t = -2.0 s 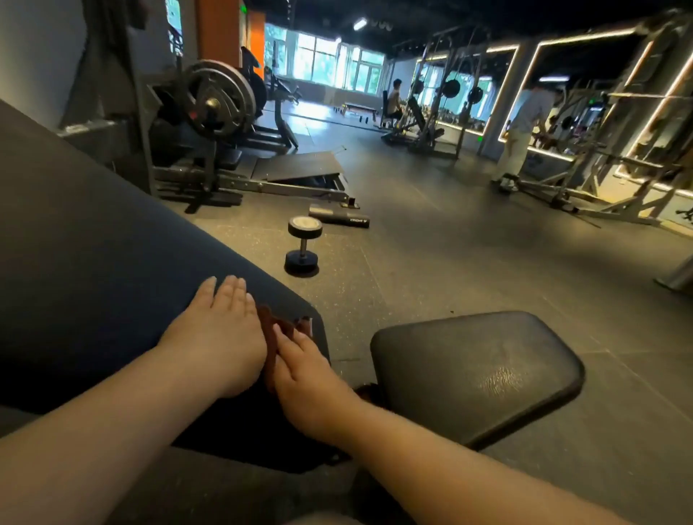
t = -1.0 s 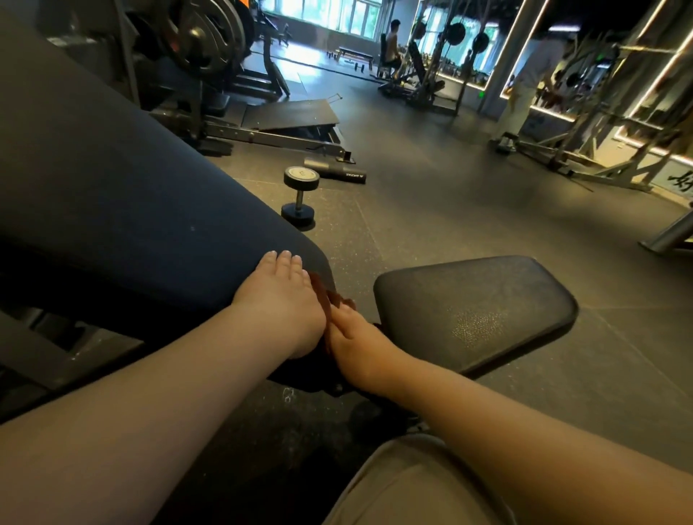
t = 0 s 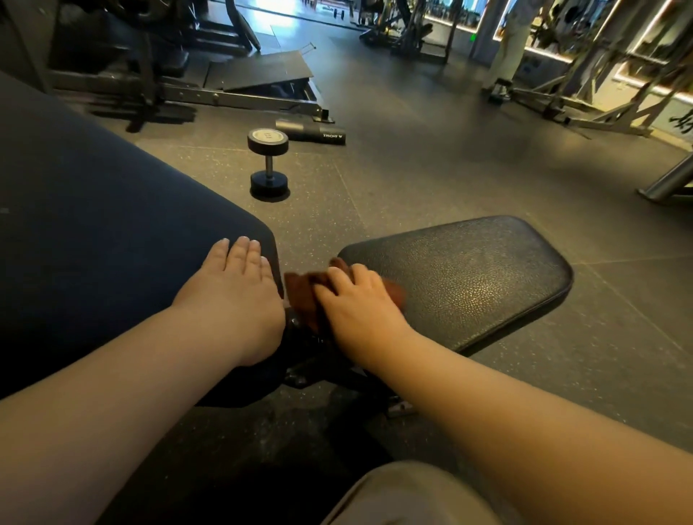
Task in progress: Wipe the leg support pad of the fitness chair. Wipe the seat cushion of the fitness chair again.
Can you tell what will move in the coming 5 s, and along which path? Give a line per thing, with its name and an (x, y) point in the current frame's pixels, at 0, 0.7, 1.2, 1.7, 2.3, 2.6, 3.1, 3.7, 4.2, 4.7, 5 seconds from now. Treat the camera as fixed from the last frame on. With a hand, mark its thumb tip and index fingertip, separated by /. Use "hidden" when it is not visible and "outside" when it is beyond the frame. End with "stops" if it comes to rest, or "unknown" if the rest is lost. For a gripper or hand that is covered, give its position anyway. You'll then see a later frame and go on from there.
reddish-brown cleaning cloth: (330, 294) (438, 257) (411, 262) (464, 275) (503, 277) (456, 270) (501, 274) (563, 386) outside outside (655, 309)
left hand: (273, 297)/(264, 250) (389, 303)/(369, 272) (392, 293)/(366, 263) (433, 293)/(418, 257) (427, 314)/(413, 274) (430, 305)/(415, 269) (496, 290)/(483, 255) (538, 312)/(515, 275) outside (687, 323)/(686, 327) (669, 302)/(668, 267)
right hand: (326, 309)/(317, 276) (422, 258)/(424, 233) (401, 274)/(393, 256) (469, 286)/(452, 268) (511, 285)/(503, 264) (458, 276)/(446, 255) (510, 287)/(501, 271) (584, 365)/(562, 370) outside outside outside/(661, 262)

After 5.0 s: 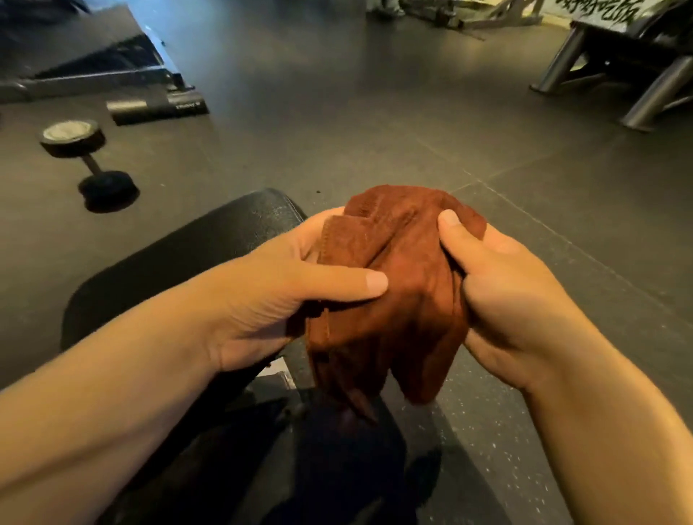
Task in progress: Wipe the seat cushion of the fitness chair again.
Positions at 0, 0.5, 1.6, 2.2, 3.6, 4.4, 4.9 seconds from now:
reddish-brown cleaning cloth: (395, 292) outside hidden hidden hidden hidden hidden
left hand: (380, 293)/(399, 230) outside unknown
right hand: (441, 218)/(410, 216) outside unknown

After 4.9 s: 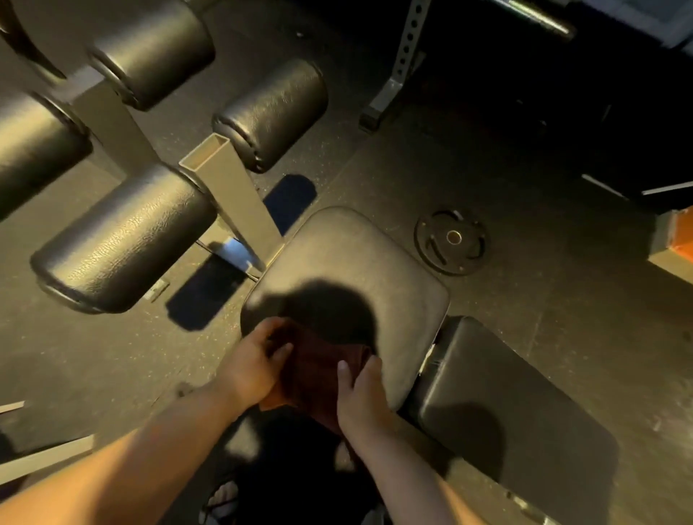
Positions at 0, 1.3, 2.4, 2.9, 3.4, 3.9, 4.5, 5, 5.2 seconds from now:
reddish-brown cleaning cloth: (314, 373) (346, 288) (374, 270) (333, 238) (340, 262) (378, 301) (352, 272) (311, 314) (353, 356)
left hand: (288, 343)/(293, 320) (296, 324)/(302, 315) (313, 302)/(317, 282) (307, 308)/(301, 293) (304, 303)/(298, 287) (322, 316)/(320, 294) (301, 329)/(311, 287) (295, 318)/(294, 298) (295, 319)/(293, 306)
right hand: (345, 357)/(354, 359) (341, 296)/(346, 269) (363, 277)/(362, 254) (315, 247)/(314, 224) (334, 269)/(328, 247) (372, 310)/(371, 286) (347, 277)/(341, 259) (301, 327)/(302, 301) (353, 368)/(352, 339)

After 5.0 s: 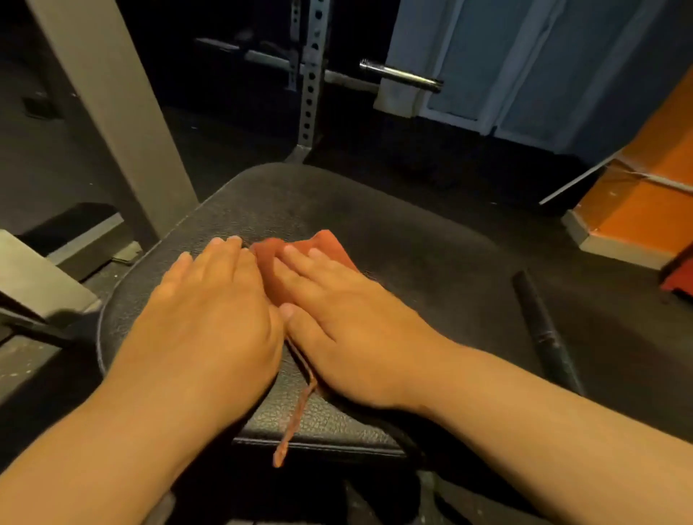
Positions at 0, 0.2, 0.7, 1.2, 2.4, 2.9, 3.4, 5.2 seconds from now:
reddish-brown cleaning cloth: (303, 271) (433, 324) (469, 414) (592, 426) (620, 368) (642, 409) (617, 380) outside
left hand: (266, 294)/(251, 269) (267, 292)/(253, 286) (329, 343)/(306, 290) (595, 392)/(538, 322) (619, 384)/(597, 332) (612, 383)/(591, 331) (612, 382)/(589, 328) (643, 379)/(598, 340)
right hand: (286, 305)/(274, 252) (450, 347)/(412, 295) (480, 474)/(447, 383) (624, 482)/(590, 423) (628, 376)/(602, 329) (646, 411)/(613, 359) (624, 380)/(600, 336) (691, 415)/(686, 380)

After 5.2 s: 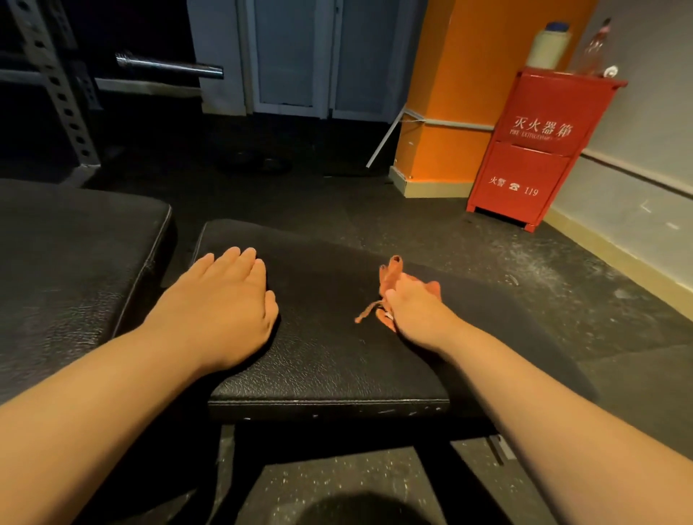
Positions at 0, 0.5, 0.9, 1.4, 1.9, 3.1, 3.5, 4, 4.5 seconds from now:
reddish-brown cleaning cloth: (401, 294) (347, 320) (393, 331) (390, 304) (275, 273) (251, 243) (242, 228) (244, 223) (285, 312)
left hand: (272, 289)/(260, 267) (267, 290)/(257, 267) (265, 299)/(254, 272) (268, 307)/(263, 270) (258, 310)/(248, 302) (221, 289)/(207, 243) (235, 292)/(212, 231) (224, 270)/(217, 237) (253, 307)/(255, 314)
right hand: (380, 305)/(383, 276) (326, 331)/(318, 310) (373, 352)/(382, 315) (382, 308)/(390, 290) (267, 301)/(260, 274) (234, 262)/(226, 237) (220, 244)/(221, 226) (223, 246)/(229, 255) (267, 340)/(262, 302)

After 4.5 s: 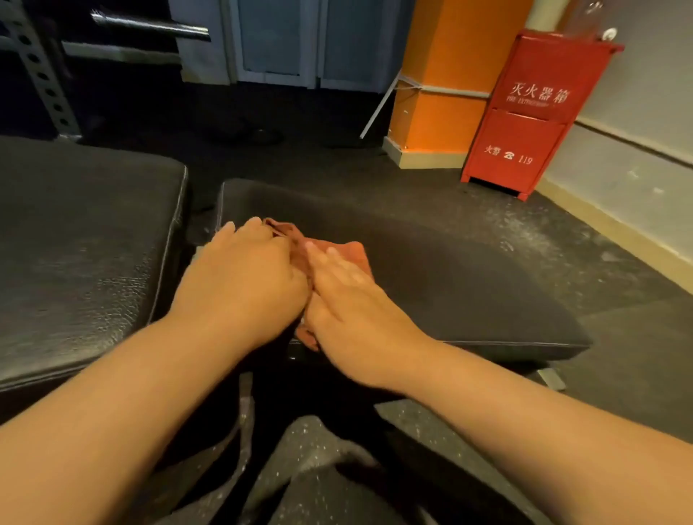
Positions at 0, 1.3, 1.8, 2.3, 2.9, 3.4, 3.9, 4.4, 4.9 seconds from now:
reddish-brown cleaning cloth: (323, 265) (410, 333) (397, 327) (400, 337) (333, 321) (74, 336) outside outside outside
left hand: (297, 258)/(294, 268) (364, 310)/(330, 274) (363, 310)/(331, 273) (363, 314)/(332, 277) (313, 313)/(314, 271) outside/(58, 270) outside outside outside
right hand: (309, 291)/(298, 258) (427, 353)/(417, 324) (402, 353)/(388, 323) (390, 358)/(395, 299) (332, 346)/(330, 293) (72, 349)/(93, 274) (13, 363)/outside outside outside

